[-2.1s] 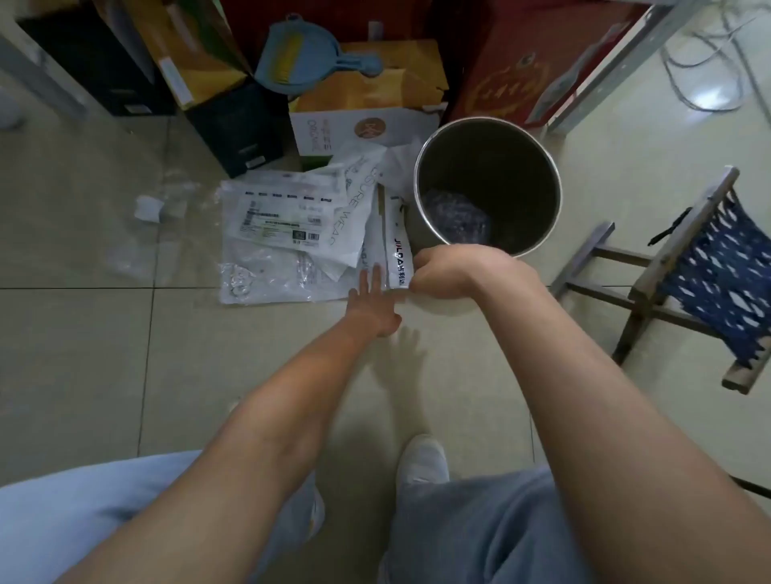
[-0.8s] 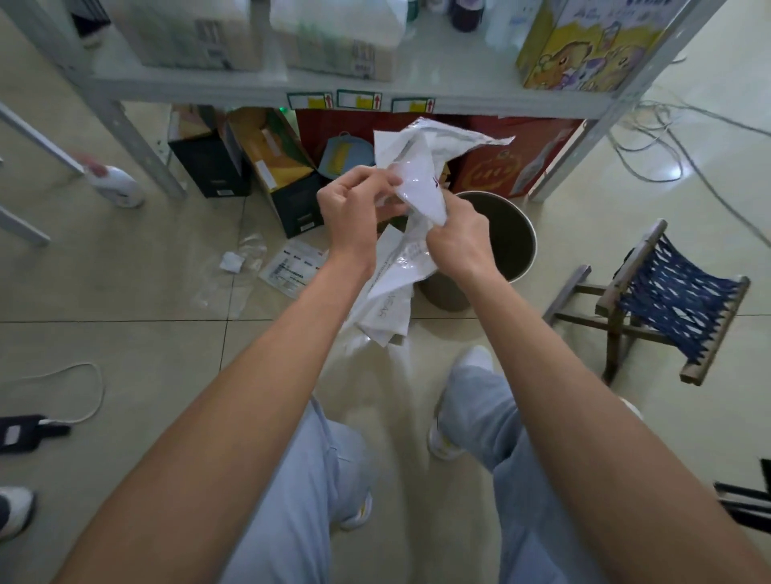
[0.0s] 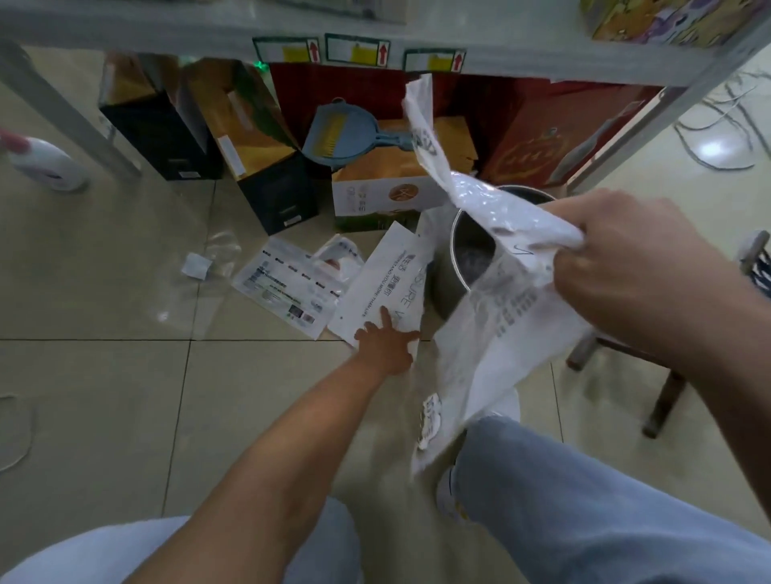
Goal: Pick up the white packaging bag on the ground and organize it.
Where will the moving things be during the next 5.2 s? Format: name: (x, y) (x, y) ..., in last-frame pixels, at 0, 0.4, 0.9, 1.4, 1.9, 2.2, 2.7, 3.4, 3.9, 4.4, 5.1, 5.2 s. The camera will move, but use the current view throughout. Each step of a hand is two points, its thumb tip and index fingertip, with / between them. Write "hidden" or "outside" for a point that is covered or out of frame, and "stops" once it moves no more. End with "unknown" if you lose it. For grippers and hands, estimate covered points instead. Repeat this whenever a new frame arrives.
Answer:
large white plastic packaging bag: (512, 277) (506, 269) (469, 284) (355, 224) (399, 247) (396, 300) (409, 291) (424, 280) (370, 275) (399, 296) (393, 257) (393, 254)
white pouch with grey lettering: (385, 287) (377, 281) (358, 284) hidden hidden hidden hidden hidden hidden hidden hidden hidden
white pouch with barcode label: (289, 287) (289, 287) (289, 287) (289, 287) (289, 287) (289, 287) (289, 287) (277, 289) (331, 285) (389, 283) (390, 210) (391, 207)
left hand: (407, 355)/(414, 333) (396, 343)/(395, 310) (365, 254)/(356, 270) (370, 247)/(370, 204) (406, 249)/(398, 228) (336, 302)/(340, 311) (335, 321)/(324, 300) (305, 315)/(300, 309) (373, 282)/(385, 260) (390, 266)/(407, 254) (394, 244)/(411, 214) (391, 233)/(408, 210)
right hand: (572, 257)/(520, 276) (562, 243)/(507, 258) (532, 248)/(493, 261) (360, 281)/(343, 208) (375, 291)/(383, 185) (444, 292)/(401, 208) unknown

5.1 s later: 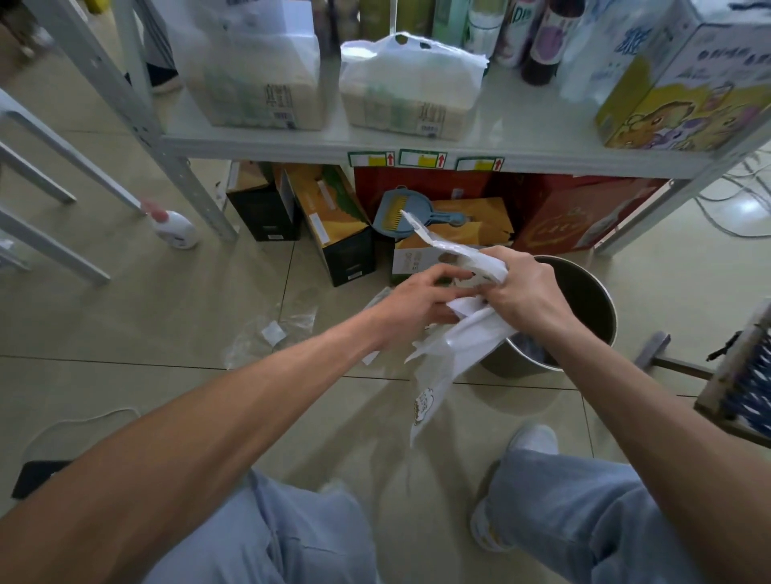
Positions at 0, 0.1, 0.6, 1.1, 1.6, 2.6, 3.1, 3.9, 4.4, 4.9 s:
large white plastic packaging bag: (458, 315) (458, 313) (452, 319) (445, 325) (439, 331) (443, 326) (472, 334) (461, 338) (448, 317) (445, 296)
clear plastic bag with white sticker: (270, 337) (270, 337) (270, 337) (270, 337) (361, 316) (447, 272) (438, 321) hidden hidden hidden
small pouch with baby picture: (378, 315) (378, 315) (378, 315) (378, 315) (378, 315) (378, 315) (378, 315) (373, 315) (396, 297) (438, 297)

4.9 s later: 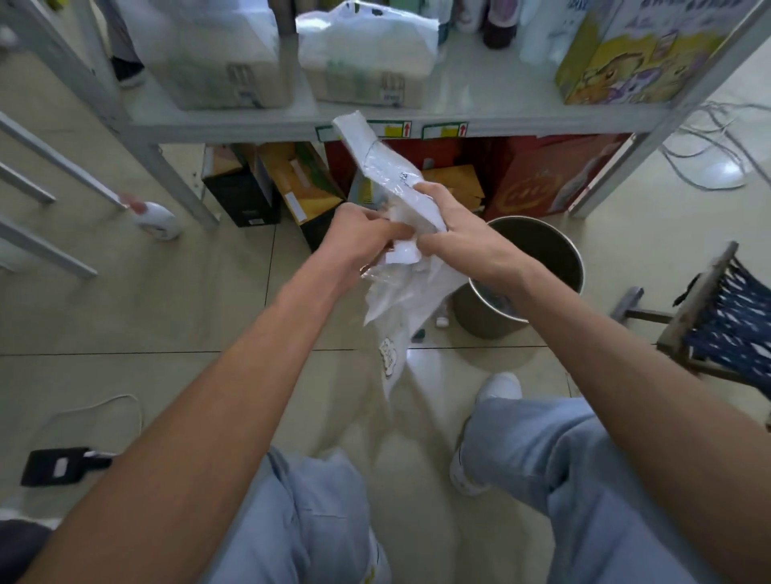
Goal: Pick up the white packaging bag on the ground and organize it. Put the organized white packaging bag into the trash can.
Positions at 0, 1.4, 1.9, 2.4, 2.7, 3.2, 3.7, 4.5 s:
large white plastic packaging bag: (404, 247) hidden hidden hidden (516, 268) (466, 273) (492, 258) hidden
small pouch with baby picture: (398, 249) hidden hidden hidden (500, 221) hidden hidden hidden
small translucent white bag: (451, 250) (451, 250) (451, 250) (440, 233) (428, 214) (438, 214) (500, 225) hidden

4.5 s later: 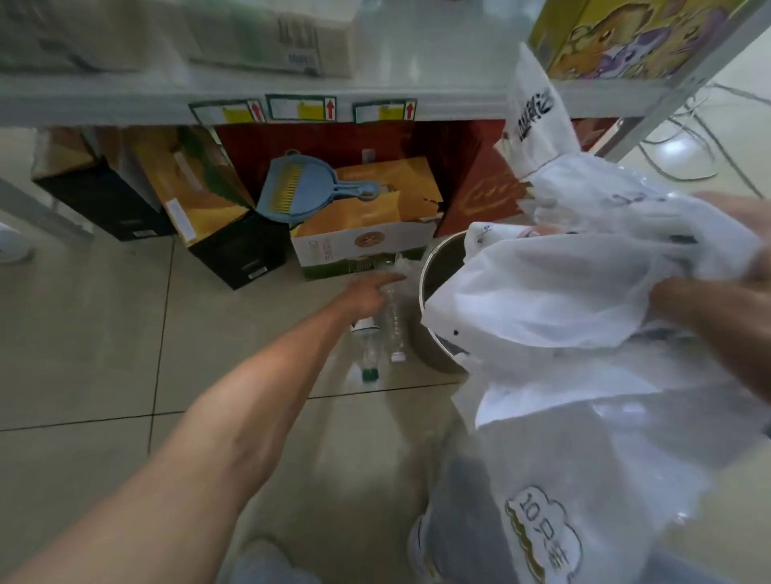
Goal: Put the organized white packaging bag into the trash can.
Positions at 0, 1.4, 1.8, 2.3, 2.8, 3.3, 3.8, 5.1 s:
large white plastic packaging bag: hidden (339, 302) (392, 346) (471, 362) (517, 313) (541, 268) (499, 349) (504, 322)

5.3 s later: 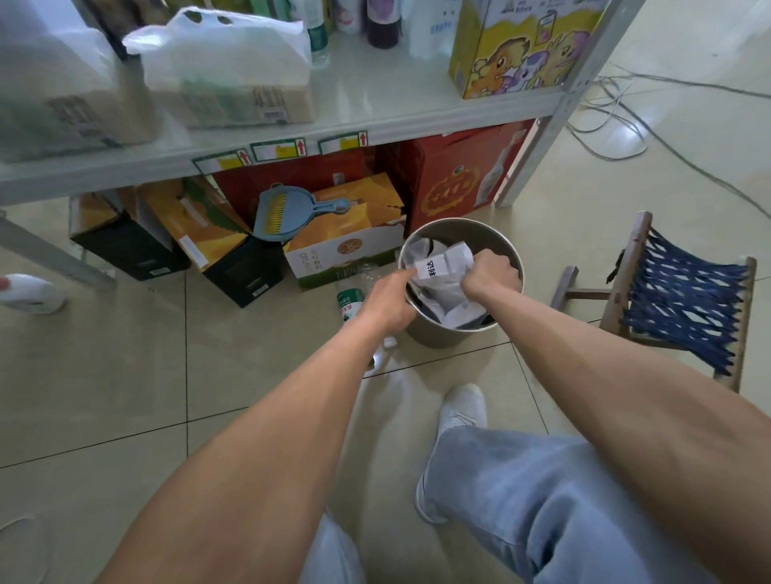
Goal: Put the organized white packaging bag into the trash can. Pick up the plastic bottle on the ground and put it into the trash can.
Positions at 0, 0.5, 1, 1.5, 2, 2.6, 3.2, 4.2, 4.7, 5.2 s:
large white plastic packaging bag: (443, 279) (461, 273) stops
plastic bottle with green cap and label: (354, 315) (354, 315) (354, 315) (355, 318) (341, 311) (364, 257) (425, 238) (442, 224) (444, 270) (437, 295)
clear plastic bottle with white cap: hidden (378, 310) (378, 310) (378, 310) (378, 310) (378, 310) (378, 310) (359, 288) (388, 257) (452, 253)
left hand: (405, 309)/(415, 270) (384, 318)/(389, 280) (319, 364)/(321, 358) (369, 331)/(372, 320) (354, 335)/(357, 325) (367, 281)/(344, 262) (333, 318)/(326, 331) (368, 298)/(370, 282) (396, 291)/(369, 251) (460, 272)/(438, 232)
right hand: (472, 277)/(477, 272) (456, 280)/(477, 228) (402, 295)/(415, 295) (415, 280)/(419, 277) (405, 252)/(408, 262) (349, 236)/(344, 240) (400, 236)/(395, 238) (408, 243)/(417, 241) (379, 238)/(414, 261) (420, 248)/(436, 279)

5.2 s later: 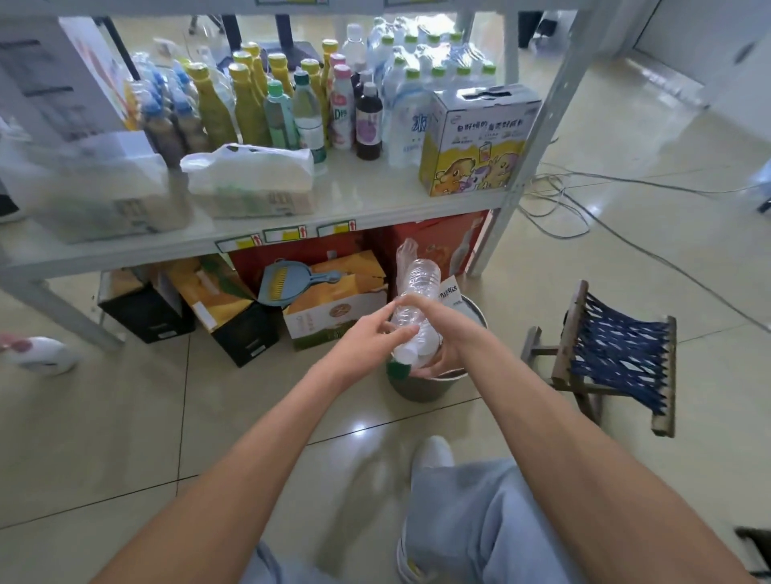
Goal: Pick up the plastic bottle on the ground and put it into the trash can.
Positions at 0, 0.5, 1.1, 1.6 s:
plastic bottle with green cap and label: (407, 343) (416, 338) (416, 351) (422, 355)
clear plastic bottle with white cap: (417, 311) (429, 323) (423, 329) (417, 320)
left hand: (420, 323)/(406, 295) (389, 336)/(376, 322) (380, 337)/(376, 320) (368, 334)/(368, 319)
right hand: (392, 307)/(407, 332) (410, 308)/(415, 344) (410, 316)/(416, 344) (424, 309)/(423, 321)

